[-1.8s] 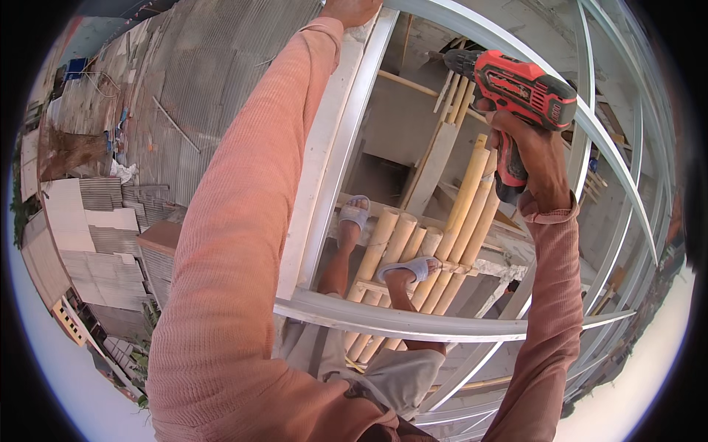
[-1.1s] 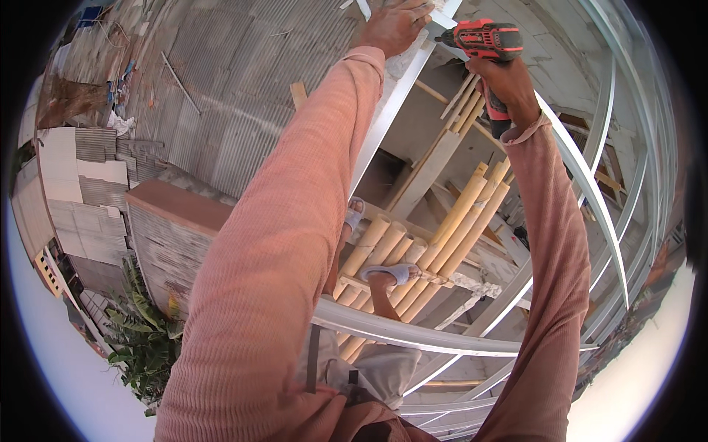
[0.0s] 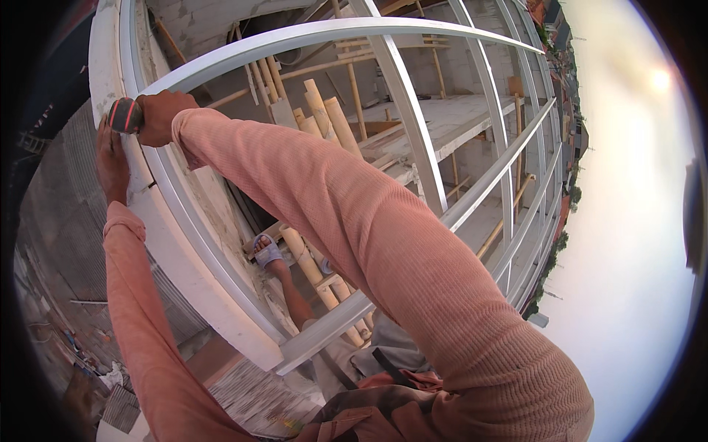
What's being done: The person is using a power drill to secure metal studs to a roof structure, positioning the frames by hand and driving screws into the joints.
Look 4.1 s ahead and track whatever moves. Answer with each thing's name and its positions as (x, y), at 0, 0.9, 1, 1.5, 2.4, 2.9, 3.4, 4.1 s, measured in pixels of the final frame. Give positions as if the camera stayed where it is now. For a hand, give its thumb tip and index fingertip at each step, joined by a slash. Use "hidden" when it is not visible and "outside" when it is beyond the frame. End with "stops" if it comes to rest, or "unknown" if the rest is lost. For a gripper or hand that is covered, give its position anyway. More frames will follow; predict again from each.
red and black cordless drill: (125, 115) (139, 116) (141, 115) (146, 117) (149, 104) (144, 103) (165, 104) (322, 146)
left hand: (113, 129)/(112, 114) (115, 129)/(110, 114) (115, 129)/(110, 114) (116, 131)/(97, 136) (122, 135)/(118, 116) (118, 126)/(112, 117) (128, 122)/(125, 115) (132, 101)/(125, 107)
right hand: (148, 137)/(144, 117) (152, 138)/(147, 116) (152, 137)/(150, 116) (155, 136)/(154, 113) (152, 128)/(158, 123) (150, 131)/(152, 123) (164, 129)/(166, 125) (302, 175)/(291, 157)

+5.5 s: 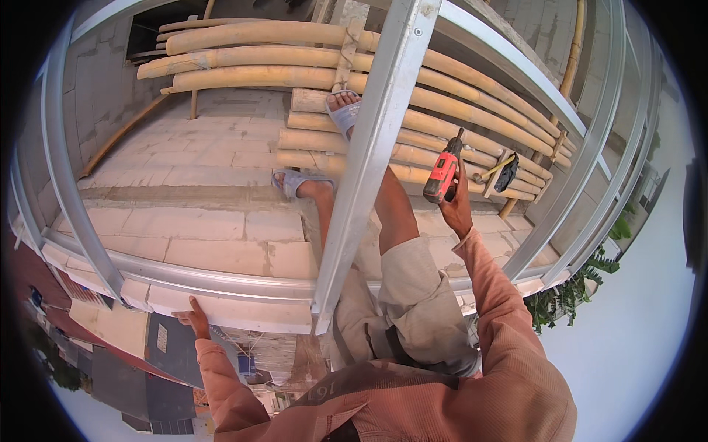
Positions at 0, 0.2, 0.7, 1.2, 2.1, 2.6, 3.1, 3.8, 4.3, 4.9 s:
red and black cordless drill: (444, 175) (414, 164) (403, 156) hidden hidden (278, 296) (278, 296) (278, 296) hidden hidden
long silver metal stud: (520, 69) (520, 69) (520, 69) (520, 69) (520, 69) (57, 186) (61, 196) (56, 185) (29, 224) hidden
left hand: (190, 295)/(172, 313) (184, 303)/(163, 321) (181, 307)/(165, 324) (188, 302)/(173, 321) (176, 287)/(184, 306) (177, 285)/(183, 304) (181, 283)/(185, 303) (178, 284)/(183, 304) (182, 287)/(189, 306) (189, 285)/(184, 284)
right hand: (432, 195)/(459, 160) (418, 180)/(433, 148) (397, 168)/(421, 150) (410, 172)/(433, 156) (100, 238)/(81, 237) (98, 229)/(88, 219) (104, 225)/(89, 229) (95, 218)/(86, 217) (95, 272)/(85, 270) (154, 348)/(144, 346)

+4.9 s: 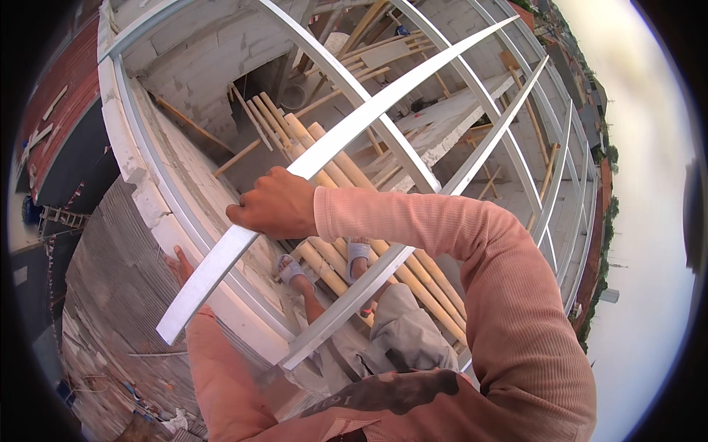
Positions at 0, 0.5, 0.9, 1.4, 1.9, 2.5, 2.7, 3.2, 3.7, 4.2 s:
long silver metal stud: (371, 110) (413, 142) (464, 132) (509, 147) (500, 151) (497, 152) (497, 147) (469, 122) (410, 103) (309, 112)
left hand: (180, 260)/(170, 256) (217, 341)/(195, 300) (326, 350)/(309, 325) (394, 380)/(370, 338) (367, 384)/(341, 357) (330, 408)/(325, 389) (341, 410)/(325, 391) (357, 412)/(333, 395) (371, 411)/(356, 405) (378, 406)/(363, 400)
right hand: (254, 222)/(248, 212) (297, 268)/(290, 262) (346, 301)/(332, 292) (495, 161)/(459, 156) (491, 173)/(464, 170) (478, 206)/(454, 208) (477, 207)/(453, 208) (451, 199)/(429, 203) (406, 199)/(383, 209) (330, 215)/(320, 223)

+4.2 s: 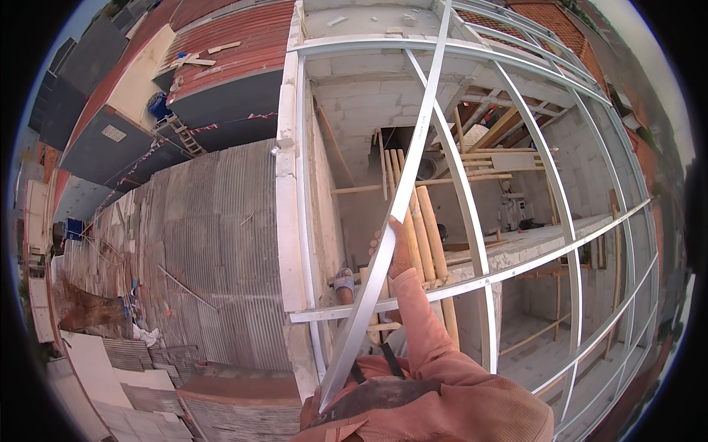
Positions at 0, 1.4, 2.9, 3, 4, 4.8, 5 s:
long silver metal stud: (413, 160) (335, 148) (455, 157) (454, 162) (435, 180) (451, 170) (451, 168)
left hand: (326, 401)/(319, 391) (284, 342)/(294, 342) (436, 198)/(443, 216) (434, 192)/(440, 209) (443, 221)/(432, 236) (437, 136)/(437, 147) (444, 124)/(432, 128)
right hand: (394, 218)/(386, 225) (335, 233)/(341, 240) (448, 362)/(481, 335) (445, 374)/(477, 347) (473, 327)/(469, 319) (435, 380)/(439, 363) (434, 398)/(454, 373)

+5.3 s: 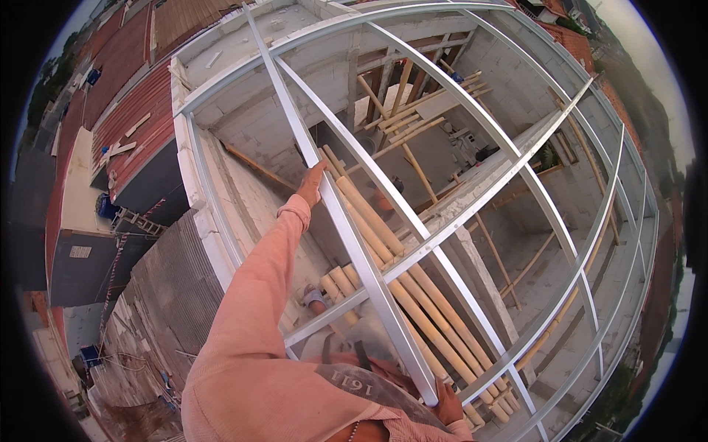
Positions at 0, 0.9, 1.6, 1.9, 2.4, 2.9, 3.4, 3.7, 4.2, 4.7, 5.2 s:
long silver metal stud: (321, 177) (249, 218) (259, 281) (263, 290) (274, 289) (277, 285) (301, 283) (305, 299) (394, 294) (405, 269) (403, 259)
left hand: (327, 162)/(329, 165) (288, 248)/(293, 247) (319, 313)/(316, 306) (326, 316)/(325, 314) (347, 317)/(348, 314) (363, 300)/(361, 299) (356, 323)/(365, 322) (229, 284)/(254, 286) (253, 279)/(264, 281) (291, 283)/(303, 282) (286, 298)/(316, 290)
right hand: (421, 407)/(439, 377) (468, 414)/(478, 387) (528, 397)/(532, 371) (534, 384)/(537, 358) (536, 332)/(532, 307) (303, 301)/(314, 267) (341, 303)/(335, 279) (411, 331)/(396, 302) (481, 298)/(472, 282) (371, 273)/(384, 273) (362, 266)/(372, 264)

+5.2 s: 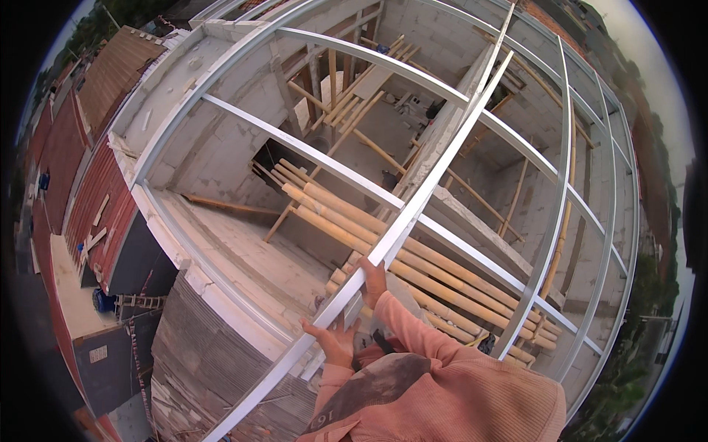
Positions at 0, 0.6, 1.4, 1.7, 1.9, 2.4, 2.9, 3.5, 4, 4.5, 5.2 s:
long silver metal stud: (393, 240) (404, 212) (412, 185) (407, 169) (407, 164) (393, 161) (382, 174) (412, 154) (416, 150) (429, 120) (417, 105)
left hand: (299, 320)/(324, 301) (296, 369)/(284, 356) (309, 388)/(295, 374) (307, 391)/(293, 379) (321, 367)/(310, 356) (364, 251)/(348, 254) (315, 365)/(287, 343) (342, 396)/(317, 375) (343, 384)/(322, 370) (361, 285)/(350, 259) (396, 165)/(387, 154)
right hand: (357, 261)/(366, 256) (378, 225)/(387, 218) (407, 168)/(405, 173) (398, 168)/(395, 173) (405, 175)/(405, 185) (313, 319)/(329, 304) (333, 268)/(343, 262) (376, 233)/(376, 237) (381, 230)/(380, 234) (414, 126)/(416, 130) (393, 120)/(402, 117)

